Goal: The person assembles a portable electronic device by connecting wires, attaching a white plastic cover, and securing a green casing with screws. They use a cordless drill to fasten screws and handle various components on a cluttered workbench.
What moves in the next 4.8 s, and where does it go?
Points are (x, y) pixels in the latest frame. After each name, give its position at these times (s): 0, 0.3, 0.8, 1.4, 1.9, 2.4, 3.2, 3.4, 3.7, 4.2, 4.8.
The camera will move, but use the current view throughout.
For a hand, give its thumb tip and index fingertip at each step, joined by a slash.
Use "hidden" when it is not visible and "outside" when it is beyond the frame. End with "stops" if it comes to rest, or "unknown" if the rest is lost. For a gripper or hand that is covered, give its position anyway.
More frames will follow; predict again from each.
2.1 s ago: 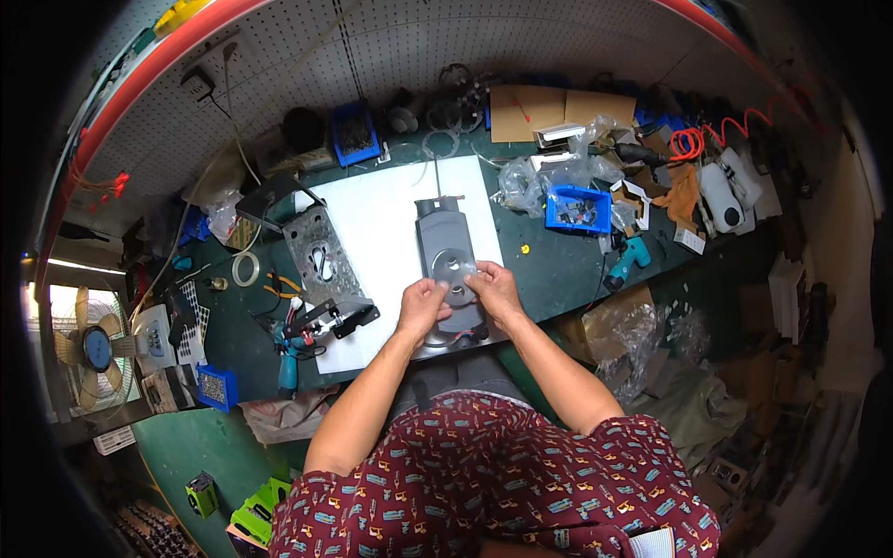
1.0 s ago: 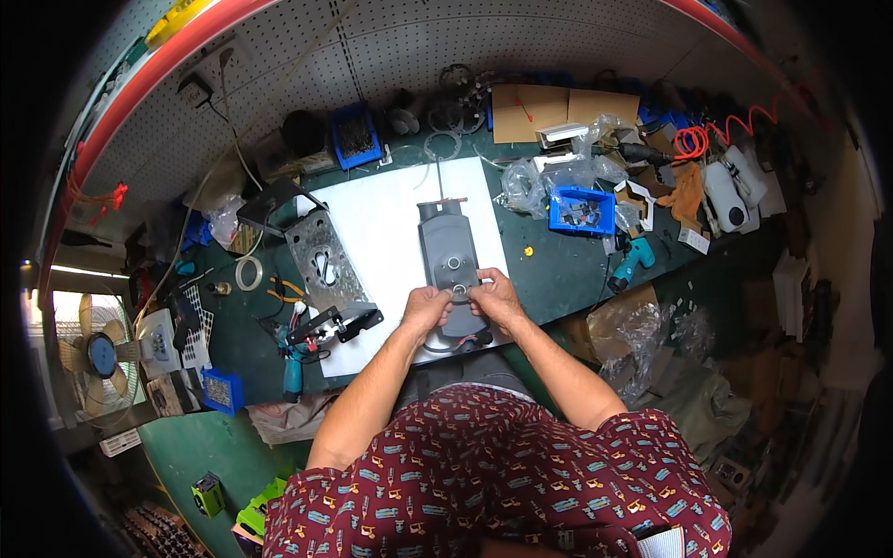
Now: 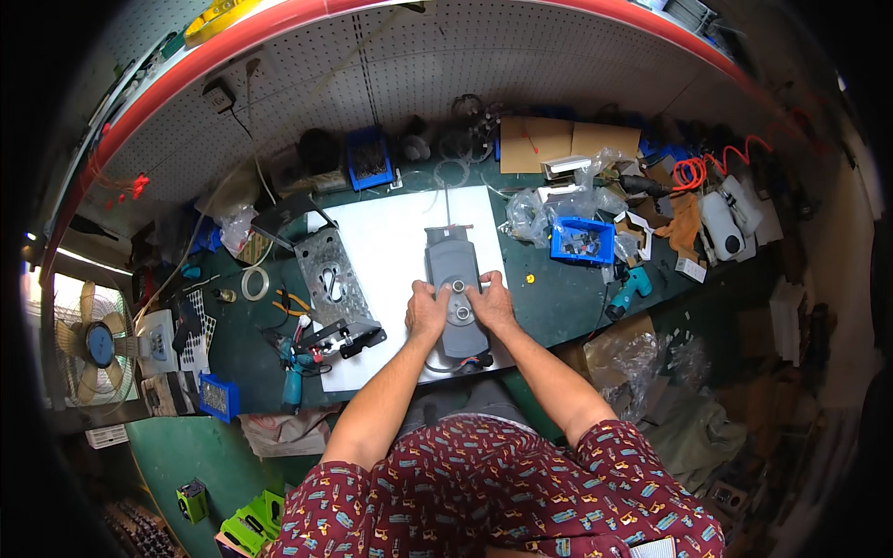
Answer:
dark grey heater unit: (456, 296) (456, 296) (451, 294) (423, 403) (412, 498) (377, 498) (411, 329) (444, 307) (471, 313) (507, 295) (471, 235)
metal chassis with black end panels and wiring: (329, 279) (329, 279) (329, 279) (329, 279) (316, 298) (407, 343) (486, 514) (486, 514) (465, 458) (457, 430) (406, 341)
dark oval gasket with holes: (459, 300) (452, 304) hidden hidden hidden (387, 513) (366, 339) (411, 294) (447, 301) (496, 292) hidden
left hand: (448, 287)/(428, 290) (441, 308)/(423, 304) (460, 288)/(448, 281) (436, 385)/(426, 387) (426, 490)/(417, 494) (381, 505)/(373, 509) (347, 398)/(296, 347) (422, 425)/(403, 400) (375, 390)/(363, 394) (451, 327)/(454, 295) (397, 364)/(395, 361)
right hand: (464, 290)/(486, 281) (462, 312)/(481, 292) (488, 295)/(483, 298) (341, 305)/(321, 272) (336, 282)/(330, 268) (503, 306)/(506, 306) (477, 257)/(378, 282) (506, 238)/(419, 250) (530, 255)/(443, 257) (565, 253)/(480, 238) (518, 229)/(476, 183)

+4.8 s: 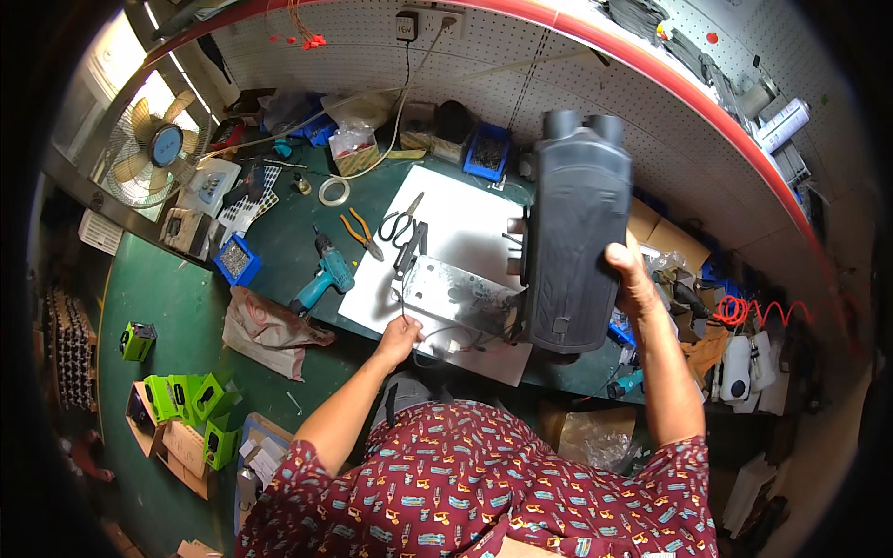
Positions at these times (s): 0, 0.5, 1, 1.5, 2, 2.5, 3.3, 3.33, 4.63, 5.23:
dark grey heater unit: (575, 237) (519, 272) (503, 269) (480, 278) (470, 278) (465, 284) (466, 290) (467, 289) (479, 293) (474, 290)
left hand: (422, 326)/(420, 323) (414, 294)/(403, 293) (410, 285)/(402, 259) (397, 279)/(389, 268) (390, 275)/(385, 265) (392, 275)/(387, 261) (456, 314)/(515, 270) (456, 313)/(515, 269) (463, 320)/(523, 279) (470, 288)/(508, 243)
right hand: (612, 249)/(589, 211) (509, 304)/(519, 242) (468, 306)/(472, 258) (453, 304)/(462, 245) (441, 303)/(452, 248) (432, 307)/(448, 255) (531, 327)/(546, 316) (533, 327)/(546, 316) (490, 344)/(493, 346) (526, 362)/(552, 354)

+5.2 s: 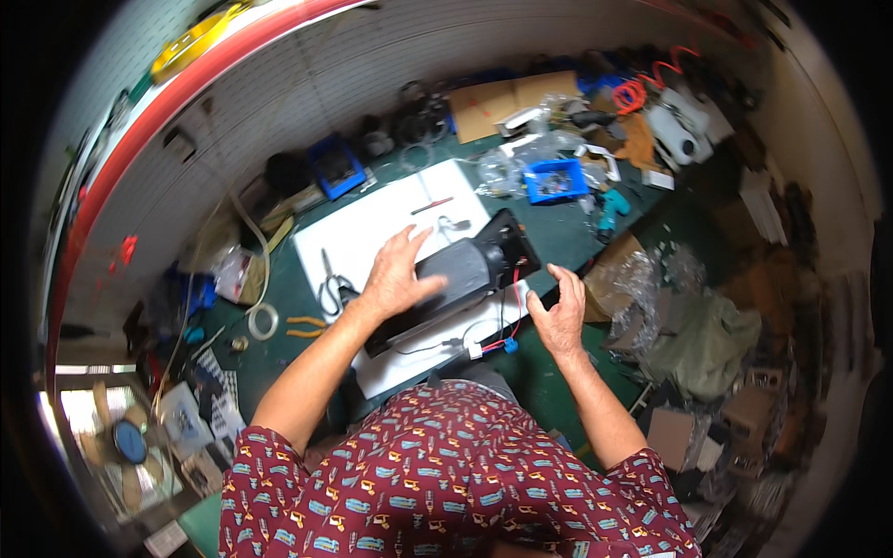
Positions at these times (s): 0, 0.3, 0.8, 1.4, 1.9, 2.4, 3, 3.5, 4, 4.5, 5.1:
dark grey heater unit: (435, 283) (430, 288) (416, 302) (423, 293) stops
metal chassis with black end panels and wiring: (441, 294) (436, 296) (422, 309) (431, 298) stops
left hand: (433, 288)/(423, 227) (358, 298)/(336, 267) (346, 310)/(336, 290) (466, 310)/(451, 253) (482, 307)/(473, 248) (472, 334)/(477, 316) (395, 380)/(394, 375) (458, 364)/(453, 353) (462, 365)/(457, 362) (442, 384)/(437, 383) (472, 465)/(471, 470)
right hand: (529, 293)/(541, 269) (424, 320)/(397, 270) (423, 336)/(381, 290) (516, 307)/(510, 302) (500, 302)/(507, 280) (499, 334)/(505, 313) (463, 357)/(456, 349) (502, 352)/(493, 339) (513, 360)/(506, 347) (522, 352)/(508, 335) (488, 357)/(478, 350)

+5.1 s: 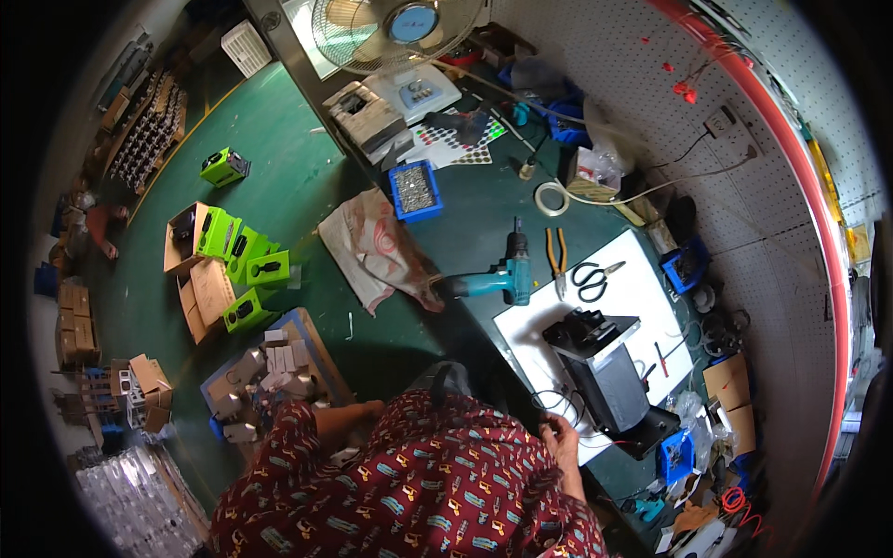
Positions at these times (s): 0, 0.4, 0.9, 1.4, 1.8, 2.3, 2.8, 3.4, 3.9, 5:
left hand: (395, 411)/(386, 410) (398, 381)/(394, 378) (578, 400)/(576, 392) (595, 430)/(575, 420) (643, 356)/(638, 342) (676, 377)/(686, 367) (643, 395)/(644, 402) (628, 401)/(624, 406) (630, 405)/(624, 408) (627, 396)/(628, 384)
right hand: (541, 427)/(544, 416) (530, 408)/(532, 395) (547, 456)/(552, 447) (570, 429)/(595, 417) (609, 425)/(621, 421) (611, 417)/(620, 419) (621, 418)/(627, 419) (619, 417)/(624, 416) (615, 419)/(622, 418) (636, 399)/(636, 401)

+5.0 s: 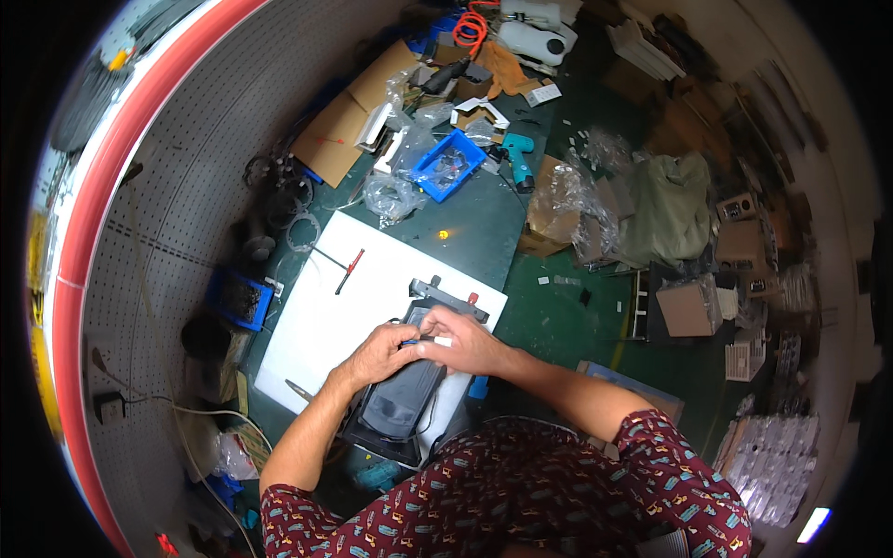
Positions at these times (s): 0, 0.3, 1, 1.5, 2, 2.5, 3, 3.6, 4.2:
left hand: (425, 351)/(410, 348) (409, 342)/(409, 340) (394, 332)/(396, 310) (393, 304)/(397, 291) (401, 310)/(404, 310) (392, 312)/(393, 308) (421, 343)/(416, 332) (448, 321)/(438, 318) (440, 303)/(438, 310)
right hand: (424, 351)/(425, 335) (416, 342)/(420, 342) (437, 348)/(435, 333) (439, 342)/(446, 317) (424, 343)/(431, 301) (464, 348)/(459, 328) (459, 354)/(457, 339) (465, 344)/(462, 332) (469, 335)/(471, 324)

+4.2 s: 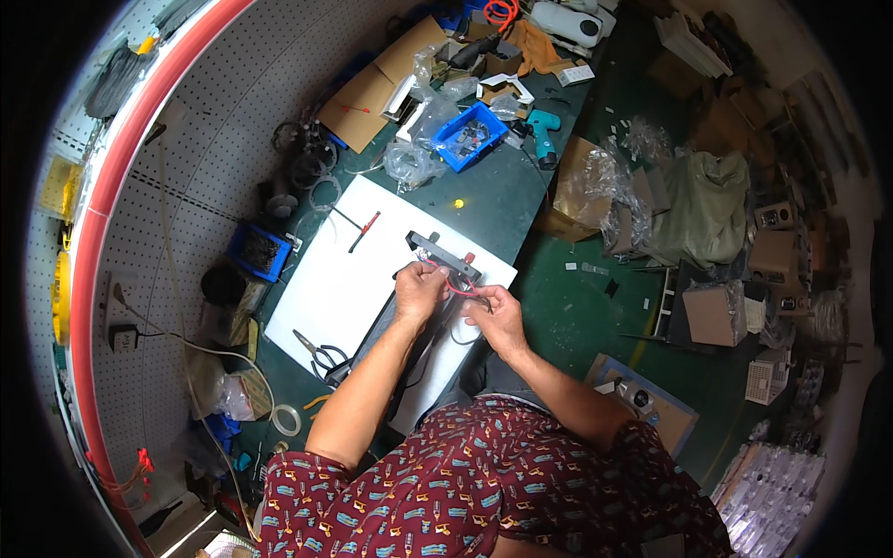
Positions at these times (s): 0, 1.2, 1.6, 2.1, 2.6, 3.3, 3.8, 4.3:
left hand: (444, 267)/(442, 275) (453, 271)/(441, 277) (449, 280)/(439, 275) (452, 342)/(445, 328) (453, 334)/(449, 328) (450, 322)/(442, 331) (473, 356)/(463, 353) (586, 264)/(572, 254)
right hand: (468, 302)/(474, 292) (472, 308)/(476, 291) (473, 335)/(473, 330) (472, 331)/(467, 325) (470, 331)/(465, 323) (480, 321)/(481, 310) (517, 327)/(516, 314) (588, 276)/(581, 268)

